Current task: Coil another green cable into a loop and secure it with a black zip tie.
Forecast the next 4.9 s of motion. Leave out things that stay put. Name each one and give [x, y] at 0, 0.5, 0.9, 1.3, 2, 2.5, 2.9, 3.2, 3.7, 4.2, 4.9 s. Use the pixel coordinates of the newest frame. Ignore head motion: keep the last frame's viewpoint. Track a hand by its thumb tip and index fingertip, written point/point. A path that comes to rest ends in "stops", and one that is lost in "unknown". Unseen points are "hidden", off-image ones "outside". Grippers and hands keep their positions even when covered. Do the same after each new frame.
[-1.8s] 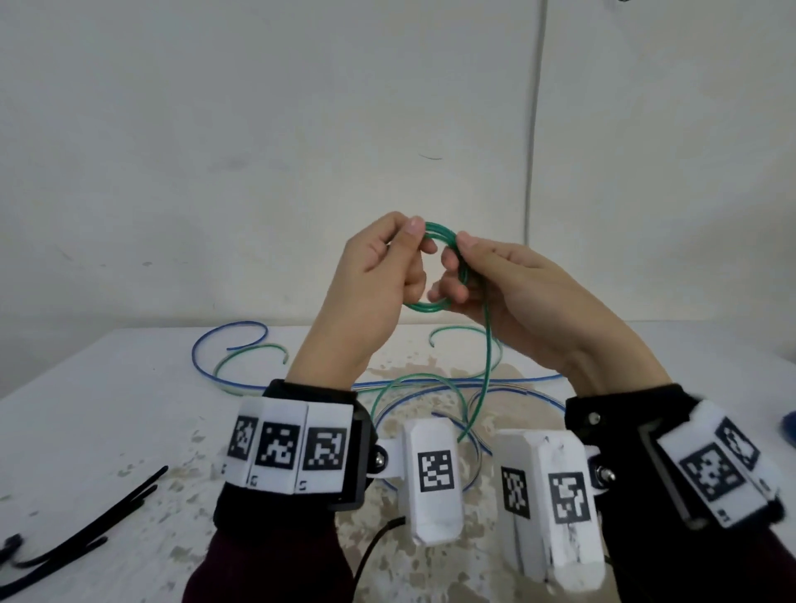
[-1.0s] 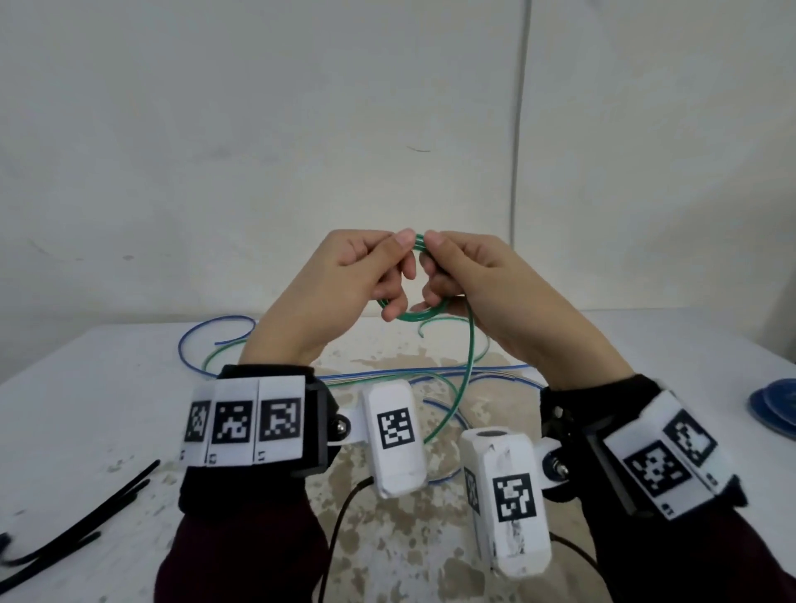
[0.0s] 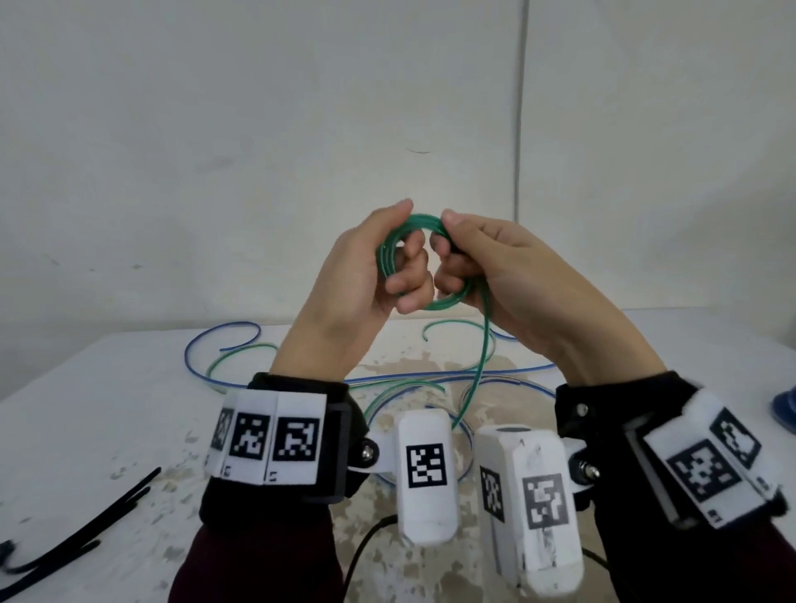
green cable: [427, 262] [436, 273] [426, 273] [428, 269] [421, 260] [441, 275] [436, 277] [443, 274] [430, 246] [414, 240] [435, 257]
left hand: [411, 206]/[409, 257] [413, 217]/[411, 261] [406, 220]/[403, 264] [408, 207]/[397, 260] [402, 200]/[393, 253] [433, 209]/[420, 262] [423, 212]/[425, 273] [429, 211]/[431, 267] [410, 188]/[415, 244] [385, 184]/[392, 236] [414, 204]/[413, 254]
right hand: [442, 215]/[439, 257] [445, 207]/[445, 260] [442, 221]/[433, 264] [439, 218]/[438, 265] [447, 209]/[430, 259] [449, 208]/[443, 261] [442, 210]/[454, 268] [453, 202]/[460, 257] [457, 193]/[442, 249] [455, 204]/[420, 246] [456, 198]/[442, 248]

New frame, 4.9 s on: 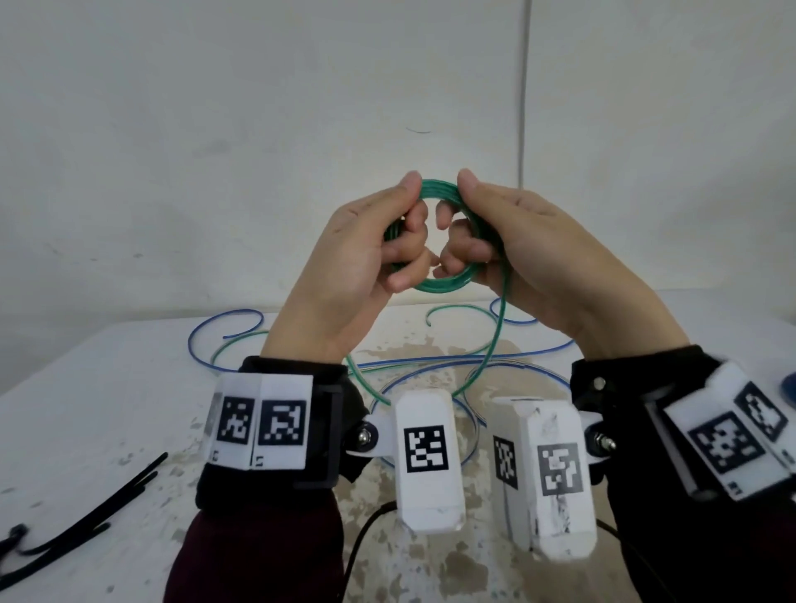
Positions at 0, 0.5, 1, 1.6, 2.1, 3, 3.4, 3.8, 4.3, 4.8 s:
green cable: [437, 236] [428, 230] [432, 237] [446, 275] [419, 212] [403, 232] [412, 223] [430, 301] [365, 243] [379, 232]
left hand: [414, 181]/[413, 232] [398, 163]/[399, 222] [404, 178]/[405, 230] [432, 241]/[448, 224] [386, 179]/[396, 163] [375, 182]/[392, 178] [371, 183]/[389, 180] [424, 233]/[435, 261] [316, 186]/[333, 196] [326, 182]/[347, 194]
right hand: [458, 174]/[443, 226] [461, 176]/[434, 227] [458, 179]/[428, 222] [447, 205]/[449, 235] [463, 182]/[417, 205] [444, 211]/[406, 226] [448, 201]/[420, 225] [425, 234]/[423, 239] [415, 239]/[383, 258] [421, 229]/[393, 253]

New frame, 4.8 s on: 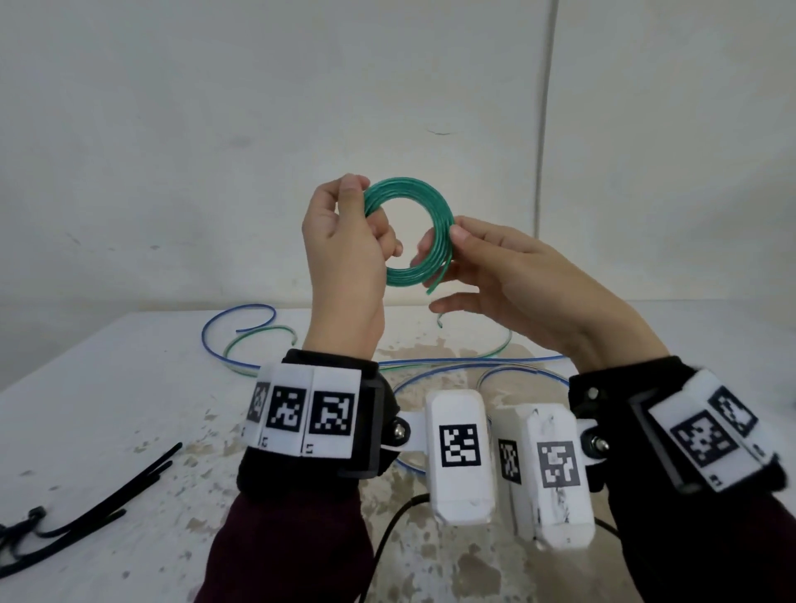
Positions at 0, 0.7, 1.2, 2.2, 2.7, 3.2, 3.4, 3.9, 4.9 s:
green cable: [404, 231] [457, 236] [463, 297] [292, 358] [137, 501] [136, 517] [133, 502] [308, 323] [423, 286]
black zip tie: [111, 502] [111, 502] [111, 502] [111, 502] [111, 502] [106, 486] [90, 433] [225, 262] [416, 252]
left hand: [353, 180]/[374, 193] [426, 231]/[423, 208] [460, 233]/[471, 230] [241, 290]/[280, 305] [88, 475]/[92, 468] [66, 479]/[74, 482] [58, 449]/[66, 453] [243, 271]/[244, 273] [410, 225]/[414, 238]
right hand: [447, 230]/[418, 252] [494, 193]/[476, 227] [462, 227]/[456, 249] [316, 292]/[304, 338] [154, 405]/[139, 475] [146, 424]/[134, 490] [144, 411]/[136, 476] [315, 232]/[308, 289] [422, 228]/[420, 249]

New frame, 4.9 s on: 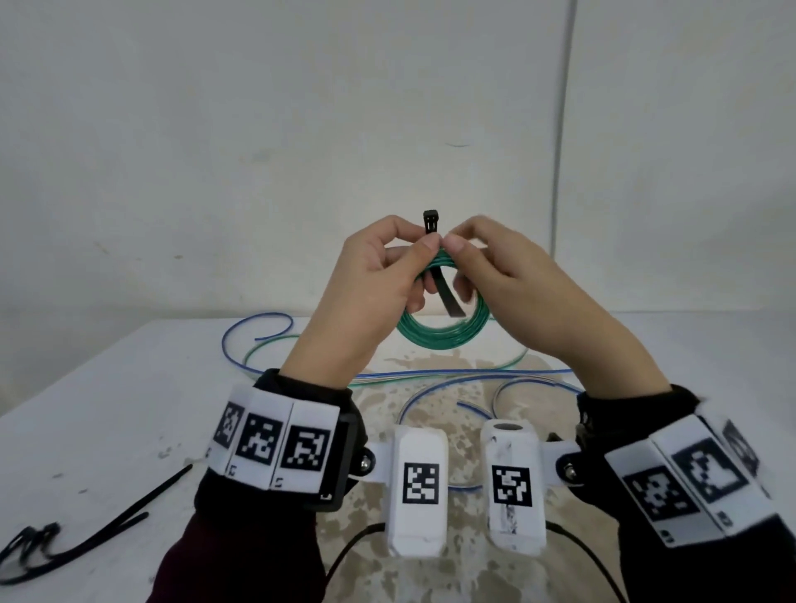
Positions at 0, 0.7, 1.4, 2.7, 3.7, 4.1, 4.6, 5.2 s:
green cable: [443, 300] [413, 292] [407, 289] [427, 336] [427, 340] [427, 334] [429, 327] [435, 333]
black zip tie: [437, 266] [430, 245] [434, 246] [466, 268] [471, 254] [470, 239] [471, 224] [472, 242]
left hand: [430, 239]/[434, 252] [405, 227]/[400, 244] [407, 228]/[411, 238] [446, 272]/[463, 283] [447, 275]/[459, 300] [441, 263]/[459, 282] [433, 257]/[454, 269] [441, 270]/[461, 280]
right hand: [443, 243]/[440, 263] [429, 244]/[456, 279] [433, 247]/[453, 279] [471, 224]/[488, 242] [458, 259]/[451, 250] [463, 285]/[449, 222] [460, 273]/[446, 209] [469, 267]/[453, 248]

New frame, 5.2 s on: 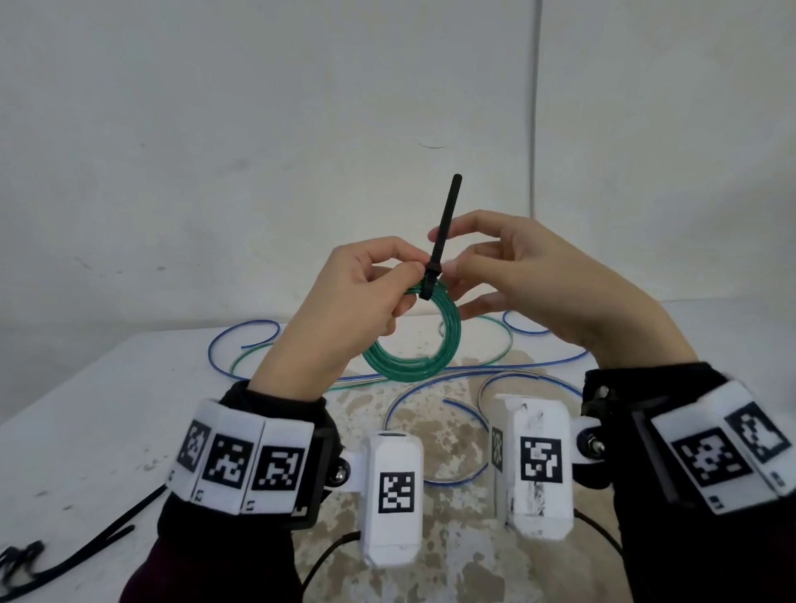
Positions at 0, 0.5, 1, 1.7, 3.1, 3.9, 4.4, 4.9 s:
green cable: [410, 332] [406, 335] [414, 332] [418, 338] [397, 317] [403, 314] [397, 310] [390, 316]
black zip tie: [440, 241] [424, 242] [430, 237] [438, 233] [422, 212] [420, 207] [427, 203] [415, 222]
left hand: [414, 270]/[433, 279] [406, 271]/[422, 280] [420, 258]/[438, 280] [438, 265]/[436, 301] [408, 251]/[429, 268] [416, 246]/[431, 259] [414, 252]/[426, 255] [413, 253]/[424, 266]
right hand: [439, 266]/[425, 248] [420, 250]/[430, 253] [421, 240]/[432, 254] [428, 236]/[445, 251] [417, 226]/[428, 234] [422, 247]/[423, 250] [422, 253]/[418, 245] [440, 249]/[413, 248]

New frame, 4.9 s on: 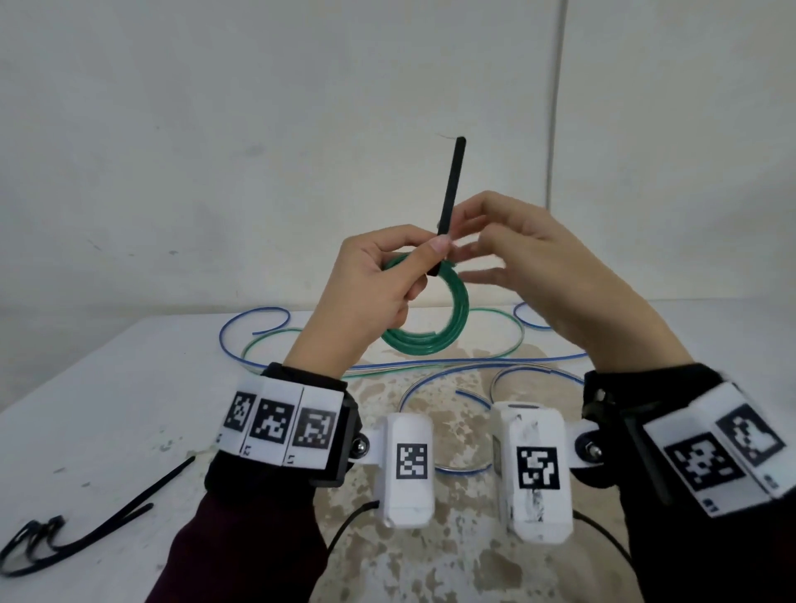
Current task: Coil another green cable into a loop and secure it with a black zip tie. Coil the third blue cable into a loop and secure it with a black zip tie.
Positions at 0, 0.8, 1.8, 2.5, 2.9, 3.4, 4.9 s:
green cable: [420, 303] [469, 319] outside outside outside outside hidden
black zip tie: [448, 209] [496, 221] outside outside outside outside hidden
blue cable: [476, 366] [476, 366] [476, 366] [476, 366] [476, 366] [476, 366] [594, 316]
left hand: [440, 241]/[450, 254] [453, 260]/[483, 250] [704, 362]/[726, 365] [711, 398]/[735, 403] [719, 400]/[742, 406] [556, 324]/[572, 339] [453, 262]/[444, 290]
right hand: [467, 238]/[441, 236] [490, 209]/[487, 233] outside outside outside [573, 405]/[570, 410] [510, 233]/[502, 264]

